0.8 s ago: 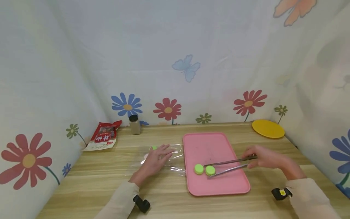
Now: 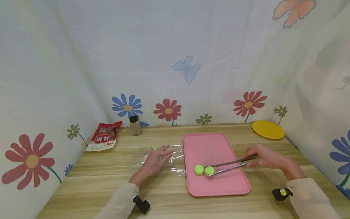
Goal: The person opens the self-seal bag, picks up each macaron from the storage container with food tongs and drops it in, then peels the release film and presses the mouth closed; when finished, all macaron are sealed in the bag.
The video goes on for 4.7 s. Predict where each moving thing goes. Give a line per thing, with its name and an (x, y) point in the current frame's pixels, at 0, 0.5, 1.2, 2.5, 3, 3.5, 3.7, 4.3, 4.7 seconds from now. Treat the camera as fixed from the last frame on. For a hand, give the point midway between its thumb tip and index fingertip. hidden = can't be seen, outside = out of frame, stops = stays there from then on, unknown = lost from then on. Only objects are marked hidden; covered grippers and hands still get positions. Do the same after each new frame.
metal food tongs: (232, 165) (225, 158) (196, 152) (185, 148) (183, 148) (186, 149) (184, 149) (190, 149) (208, 152)
green macaron: (209, 170) (202, 162) (174, 153) hidden hidden hidden hidden hidden hidden
right hand: (239, 161) (232, 155) (202, 150) (189, 149) (186, 149) (189, 150) (188, 150) (195, 149) (215, 152)

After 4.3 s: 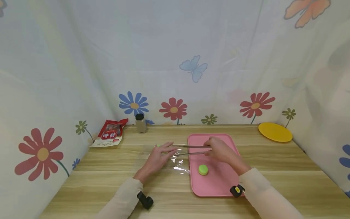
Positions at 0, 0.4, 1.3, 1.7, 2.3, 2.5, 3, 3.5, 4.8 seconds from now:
metal food tongs: (195, 149) (213, 152) (229, 164) (230, 163) (225, 157) (223, 157) (214, 155) (198, 154) (186, 158)
green macaron: (203, 170) (203, 170) (204, 169) (204, 169) (200, 159) (198, 158) (188, 155) (173, 159) hidden
right hand: (200, 149) (220, 152) (236, 161) (236, 161) (234, 156) (231, 155) (221, 155) (204, 153) (191, 157)

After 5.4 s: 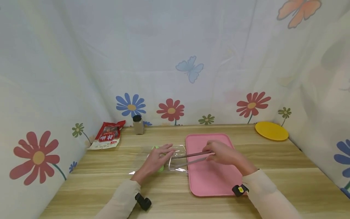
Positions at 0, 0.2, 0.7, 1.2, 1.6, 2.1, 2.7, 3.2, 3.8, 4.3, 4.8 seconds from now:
metal food tongs: (191, 158) (199, 156) (227, 141) (245, 142) (249, 156) (249, 162) stops
right hand: (200, 155) (209, 154) (233, 146) (243, 150) (245, 161) (244, 164) (246, 160) (218, 148) (178, 162) (171, 172) (170, 175)

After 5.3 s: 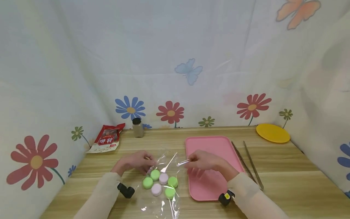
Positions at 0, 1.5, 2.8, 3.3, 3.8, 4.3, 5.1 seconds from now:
left hand: (152, 162) (149, 163) (150, 168) stops
right hand: (182, 166) (173, 145) (144, 153) (143, 153) (143, 153) (147, 142) (142, 155)

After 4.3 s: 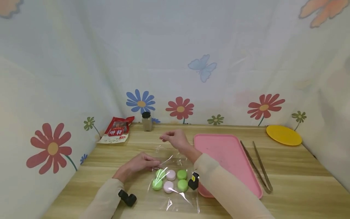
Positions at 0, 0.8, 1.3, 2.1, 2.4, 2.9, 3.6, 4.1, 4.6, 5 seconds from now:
thin clear release film strip: hidden hidden hidden hidden hidden (171, 151) (245, 96) (225, 119) (224, 132) (226, 137)
right hand: (157, 137) (152, 149) (153, 149) (157, 143) (154, 148) (156, 144) (241, 89) (225, 111) (219, 128) (222, 132)

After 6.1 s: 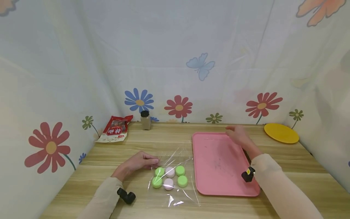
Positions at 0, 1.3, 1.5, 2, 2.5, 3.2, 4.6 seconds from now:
left hand: (156, 159) (157, 153) (157, 150) (156, 146) stops
right hand: (221, 129) (188, 148) stops

